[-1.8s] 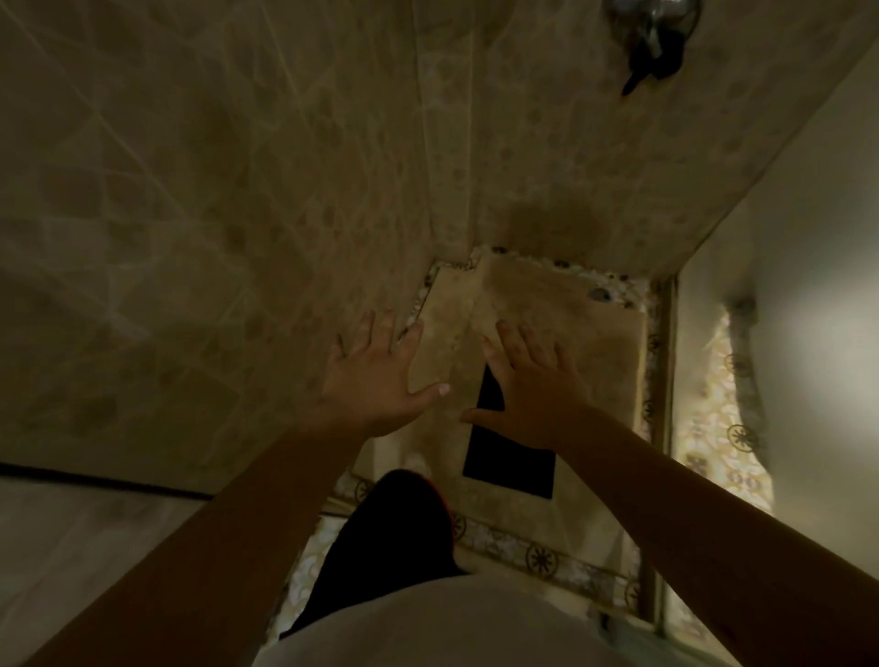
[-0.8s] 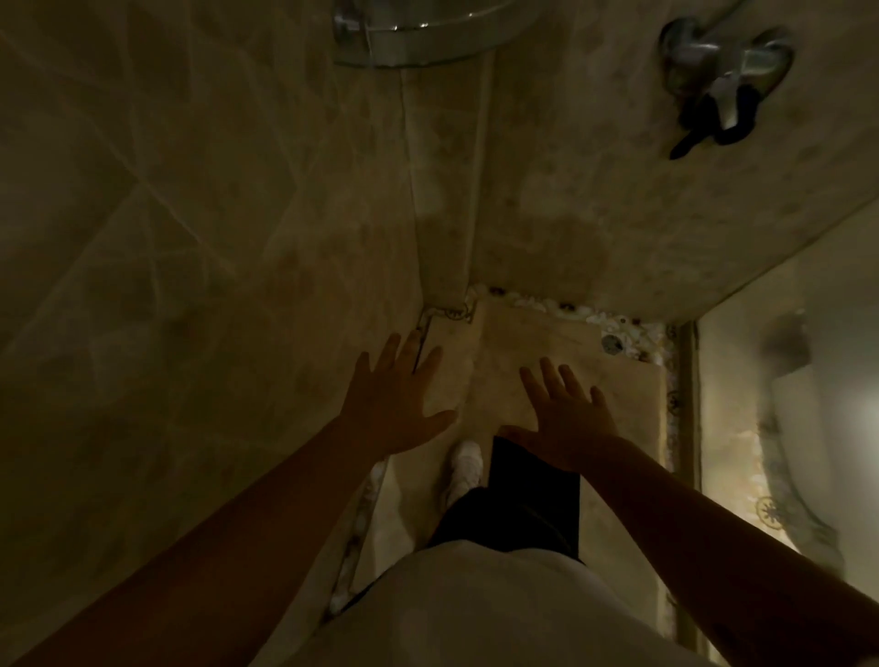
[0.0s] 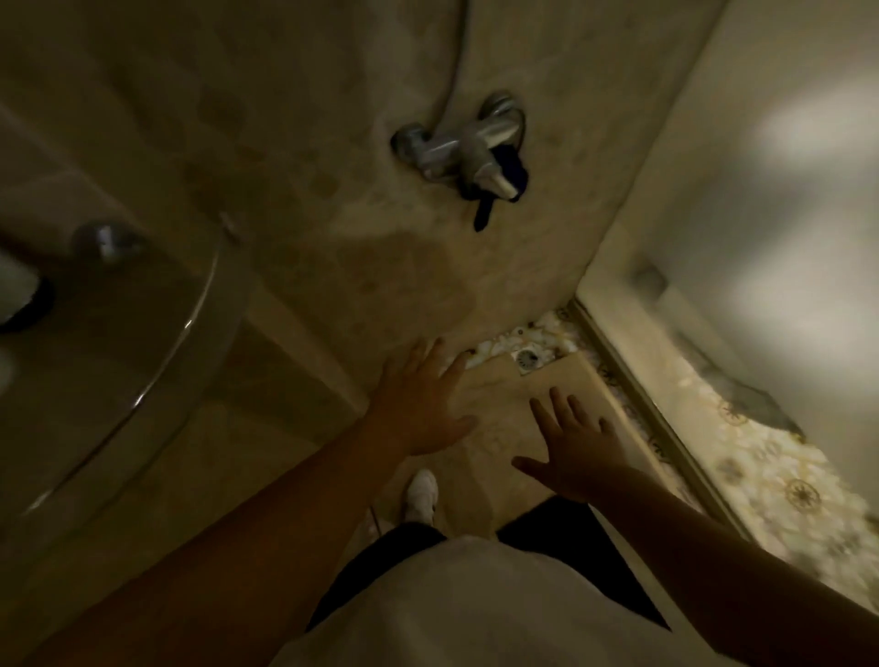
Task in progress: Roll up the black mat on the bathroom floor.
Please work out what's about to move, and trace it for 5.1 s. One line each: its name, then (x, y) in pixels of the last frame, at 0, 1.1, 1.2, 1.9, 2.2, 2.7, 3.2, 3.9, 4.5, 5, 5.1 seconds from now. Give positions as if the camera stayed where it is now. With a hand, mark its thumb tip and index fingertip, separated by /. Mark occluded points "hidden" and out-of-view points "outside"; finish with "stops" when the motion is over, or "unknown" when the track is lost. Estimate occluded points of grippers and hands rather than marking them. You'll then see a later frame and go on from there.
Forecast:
left hand: (479, 415)/(462, 347) (710, 364)/(759, 338) (738, 382)/(794, 361) (779, 472)/(850, 533) (727, 491)/(792, 558) (667, 513)/(716, 560) (621, 533)/(658, 571) (559, 487)/(576, 523) (569, 496)/(568, 520) (572, 513)/(569, 530) (569, 513)/(569, 530)
right hand: (508, 459)/(535, 393) (697, 427)/(769, 440) (712, 440)/(786, 463) (698, 493)/(730, 588) (651, 503)/(669, 602) (608, 525)/(627, 616) (593, 535)/(602, 598) (525, 511)/(548, 548) (534, 530)/(540, 546) (531, 538)/(536, 538) (530, 533)/(534, 536)

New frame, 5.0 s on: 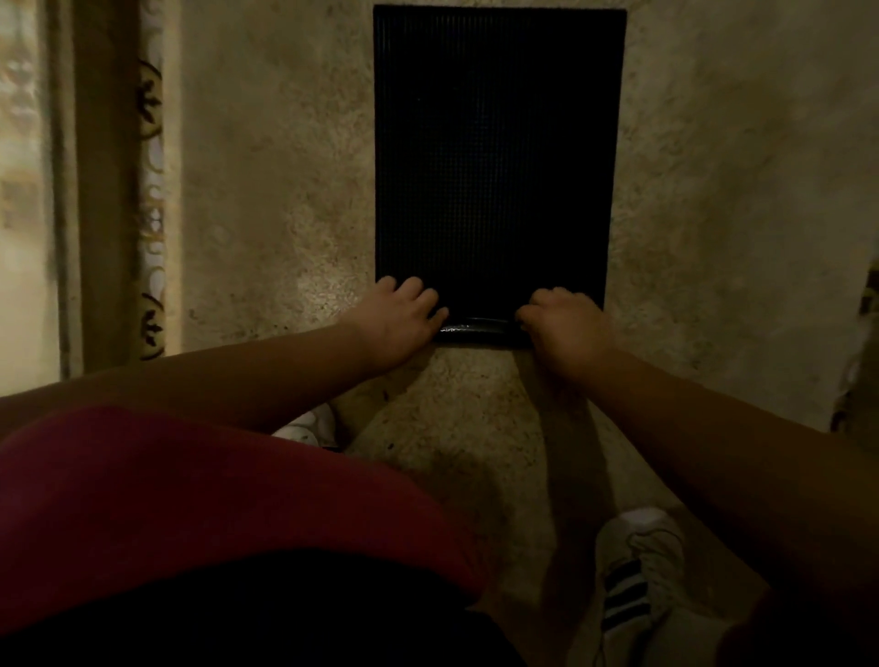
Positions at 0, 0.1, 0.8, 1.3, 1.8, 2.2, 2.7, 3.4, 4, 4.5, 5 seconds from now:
left hand: (419, 327)/(446, 298) (425, 331)/(446, 298) (414, 306)/(427, 297) (409, 309)/(434, 286) (410, 287)/(427, 262) (413, 270)/(427, 258) (422, 267)/(447, 235) (409, 290)/(437, 262) (425, 290)/(440, 255) (440, 272)/(441, 250) (429, 261)/(460, 221)
right hand: (535, 331)/(522, 322) (532, 341)/(523, 328) (536, 321)/(523, 299) (542, 315)/(534, 301) (552, 298)/(537, 272) (544, 278)/(541, 259) (560, 279)/(547, 254) (532, 302)/(528, 276) (530, 298)/(537, 278) (550, 285)/(542, 270) (536, 269)/(541, 248)

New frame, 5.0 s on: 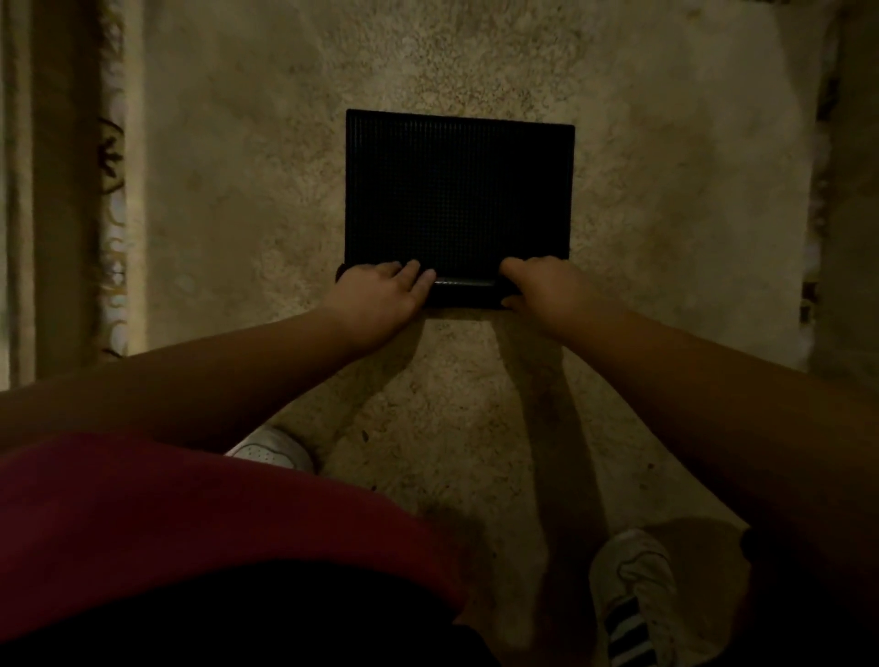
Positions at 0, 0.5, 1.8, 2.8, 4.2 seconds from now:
left hand: (402, 299)/(430, 260) (407, 280)/(417, 251) (408, 298)/(408, 264) (398, 264)/(415, 230) (417, 294)/(426, 239)
right hand: (506, 301)/(509, 281) (529, 286)/(522, 269) (505, 296)/(510, 274) (500, 292)/(504, 241) (502, 293)/(501, 246)

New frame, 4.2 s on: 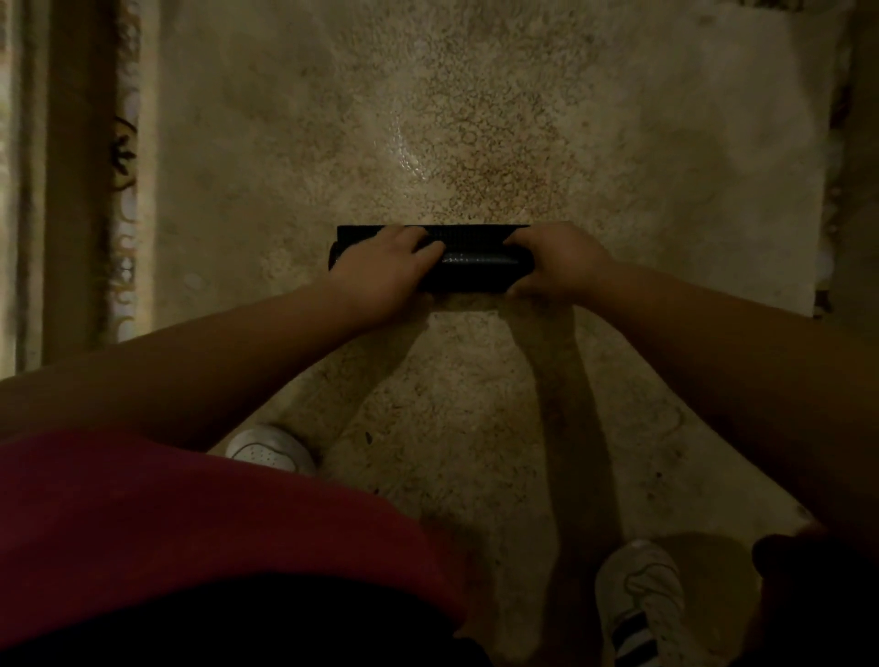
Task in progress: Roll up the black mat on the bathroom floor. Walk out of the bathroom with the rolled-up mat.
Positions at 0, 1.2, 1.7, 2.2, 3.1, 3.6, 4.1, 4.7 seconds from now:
left hand: (424, 295)/(434, 240) (390, 276)/(407, 223) (385, 271)/(391, 209) (356, 254)/(361, 203) (308, 202)/(306, 178) unknown
right hand: (509, 296)/(509, 248) (509, 294)/(506, 236) (541, 274)/(547, 217) (546, 259)/(549, 209) (573, 213)/(572, 191) unknown

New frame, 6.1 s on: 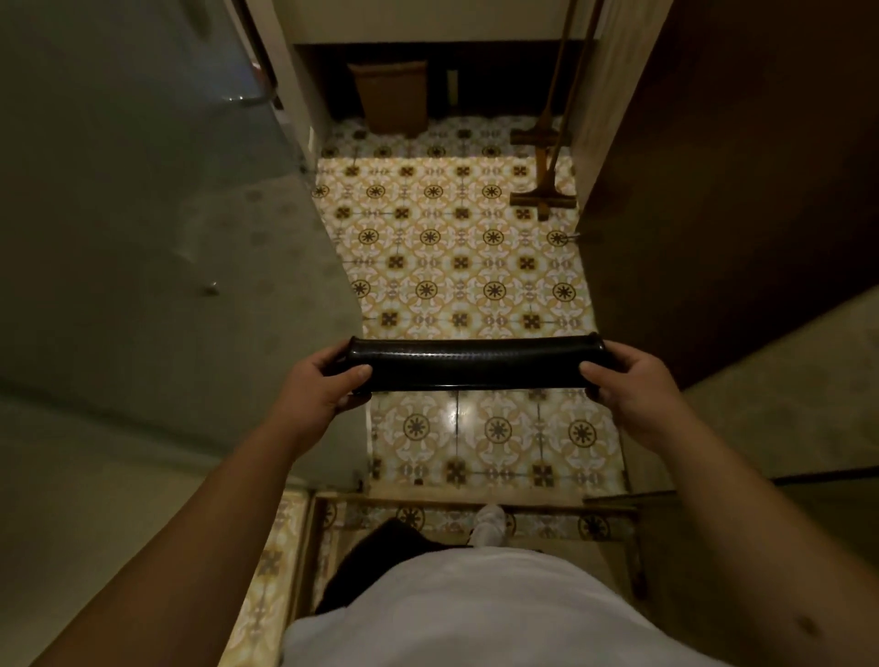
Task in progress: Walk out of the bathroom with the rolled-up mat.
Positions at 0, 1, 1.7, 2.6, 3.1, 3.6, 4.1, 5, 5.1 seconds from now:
left hand: (365, 371)/(362, 342) (368, 163)/(363, 136) (352, 103)/(341, 86) (285, 49)/(270, 45) (235, 41)/(216, 37) (176, 57)/(158, 59) (81, 50)/(62, 50) outside outside
right hand: (578, 365)/(581, 342) (509, 151)/(511, 143) (459, 76)/(456, 60) (351, 3)/outside outside (199, 13)/(183, 11) (132, 11)/(117, 3) outside outside

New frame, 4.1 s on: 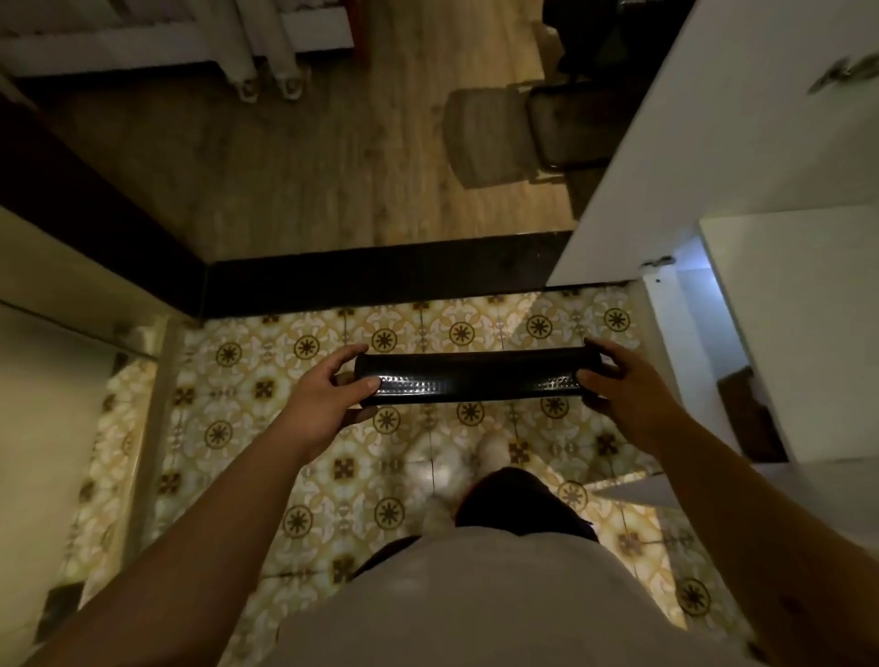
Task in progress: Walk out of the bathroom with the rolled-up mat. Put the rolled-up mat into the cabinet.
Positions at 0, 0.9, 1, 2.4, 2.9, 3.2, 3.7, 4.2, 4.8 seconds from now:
black rubber mat: (477, 375) (477, 375) (477, 375) (686, 333) (685, 331) (682, 330) (678, 329) (687, 327) (696, 298)
left hand: (377, 380)/(371, 347) (621, 154)/(635, 137) (653, 149)/(674, 131) (668, 286)/(672, 285) (664, 297)/(678, 288) (657, 302)/(677, 294) (656, 305)/(676, 294) (657, 308)/(669, 295) (668, 303)/(665, 288)
right hand: (575, 376)/(582, 341) (742, 273)/(769, 260) (756, 280)/(787, 271) (705, 376)/(715, 384) (698, 365)/(720, 362) (692, 365)/(711, 362) (688, 365)/(708, 365) (688, 329)/(703, 354) (681, 290)/(706, 305)

